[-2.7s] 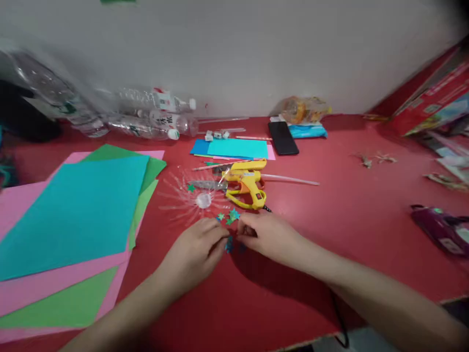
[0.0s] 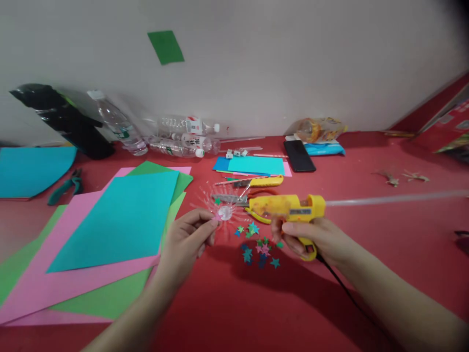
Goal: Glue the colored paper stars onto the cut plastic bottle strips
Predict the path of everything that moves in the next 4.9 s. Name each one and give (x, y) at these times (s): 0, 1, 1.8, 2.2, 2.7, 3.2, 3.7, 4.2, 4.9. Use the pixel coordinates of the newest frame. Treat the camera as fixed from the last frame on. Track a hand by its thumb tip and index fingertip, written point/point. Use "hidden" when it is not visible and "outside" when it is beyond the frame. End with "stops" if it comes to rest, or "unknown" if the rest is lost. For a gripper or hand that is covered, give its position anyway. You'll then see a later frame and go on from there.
yellow hot glue gun: (295, 210) (285, 236) (296, 228) (292, 188) (279, 200) stops
pink paper star: (218, 220) (222, 227) (216, 217) (214, 212) (228, 220) (235, 231) (234, 225) (230, 194) (232, 198)
left hand: (217, 220)/(215, 226) (221, 228)/(223, 241) (214, 230)/(218, 241) (210, 215)/(211, 226) (226, 222)/(223, 230) (233, 231)/(229, 244) (232, 220)/(226, 242) (214, 188)/(219, 193) (212, 207)/(225, 212)
right hand: (278, 228)/(275, 237) (263, 246)/(248, 235) (275, 236)/(267, 233) (284, 198)/(287, 210) (272, 210)/(278, 217) (247, 232)/(243, 235) (246, 221)/(242, 231) (233, 189)/(237, 194) (236, 195)/(240, 200)

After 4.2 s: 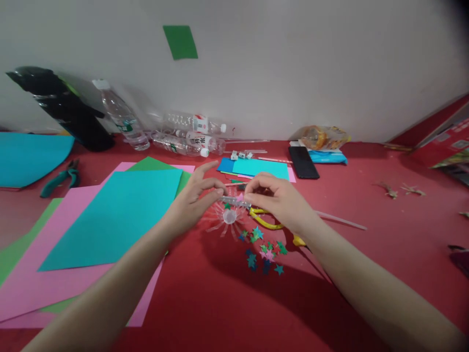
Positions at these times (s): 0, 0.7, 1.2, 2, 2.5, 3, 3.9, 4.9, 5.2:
pink paper star: (241, 198) (242, 202) (242, 207) (242, 214) (243, 215) (241, 214) (240, 210) (238, 200) (237, 201)
left hand: (223, 190)/(228, 196) (220, 209)/(233, 215) (232, 213)/(240, 208) (231, 223)/(243, 210) (230, 223)/(243, 212) (233, 223)/(244, 213) (238, 212)/(241, 217) (226, 201)/(237, 203) (232, 207)/(236, 203)
right hand: (245, 194)/(249, 199) (246, 200)/(250, 204) (249, 207)/(251, 211) (255, 213)/(251, 225) (250, 217)/(247, 221) (248, 212)/(247, 216) (245, 213)/(246, 217) (247, 204)/(244, 211) (247, 203)/(246, 212)

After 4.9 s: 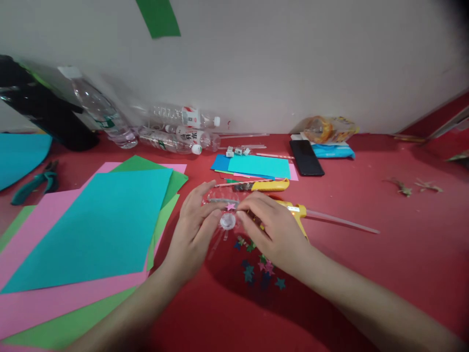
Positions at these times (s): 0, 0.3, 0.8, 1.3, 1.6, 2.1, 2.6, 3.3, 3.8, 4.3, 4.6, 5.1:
left hand: (217, 209)/(230, 209) (224, 215)/(229, 209) (213, 206)/(225, 210) (208, 200)/(210, 205) (210, 200)/(216, 202) (206, 197)/(206, 214) (210, 206)/(209, 225) (222, 215)/(227, 209) (209, 221)/(227, 224) (217, 218)/(223, 212) (217, 219)/(223, 220) (217, 219)/(222, 219)
right hand: (242, 212)/(238, 219) (241, 211)/(241, 220) (238, 213)/(246, 228) (242, 210)/(249, 224) (242, 210)/(250, 223) (243, 212)/(249, 224) (243, 216)/(243, 224) (244, 215)/(243, 224) (234, 204)/(244, 222) (238, 213)/(233, 217) (227, 204)/(240, 220) (232, 210)/(236, 219)

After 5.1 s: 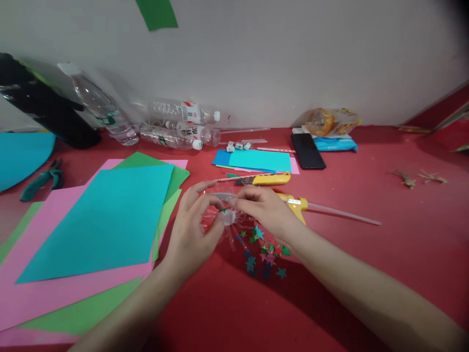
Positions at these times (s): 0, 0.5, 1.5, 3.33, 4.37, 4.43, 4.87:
pink paper star: hidden hidden (228, 204) hidden (231, 195) (230, 197) (232, 202)
clear plastic bottle top cut into strips: (229, 216) (228, 217) (228, 217) hidden (220, 206) stops
right hand: (233, 202)/(237, 211) (226, 203)/(234, 212) (235, 196)/(238, 213) (253, 211)/(248, 214) (268, 207)/(258, 213) (267, 215)/(252, 223) (255, 206)/(247, 216)

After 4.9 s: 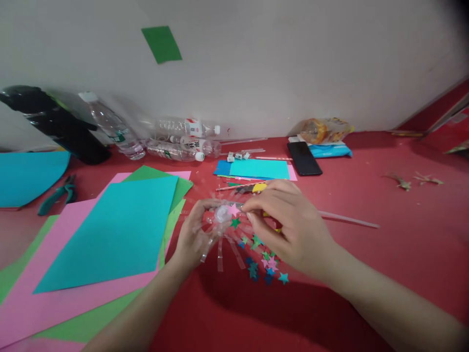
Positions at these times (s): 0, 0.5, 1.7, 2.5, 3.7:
pink paper star: (234, 209) (229, 207) (244, 219) (251, 212) (244, 223)
right hand: (253, 212)/(247, 221) (242, 221)/(240, 227) (241, 221)/(242, 216) (249, 212)/(244, 208) (250, 216)/(247, 226)

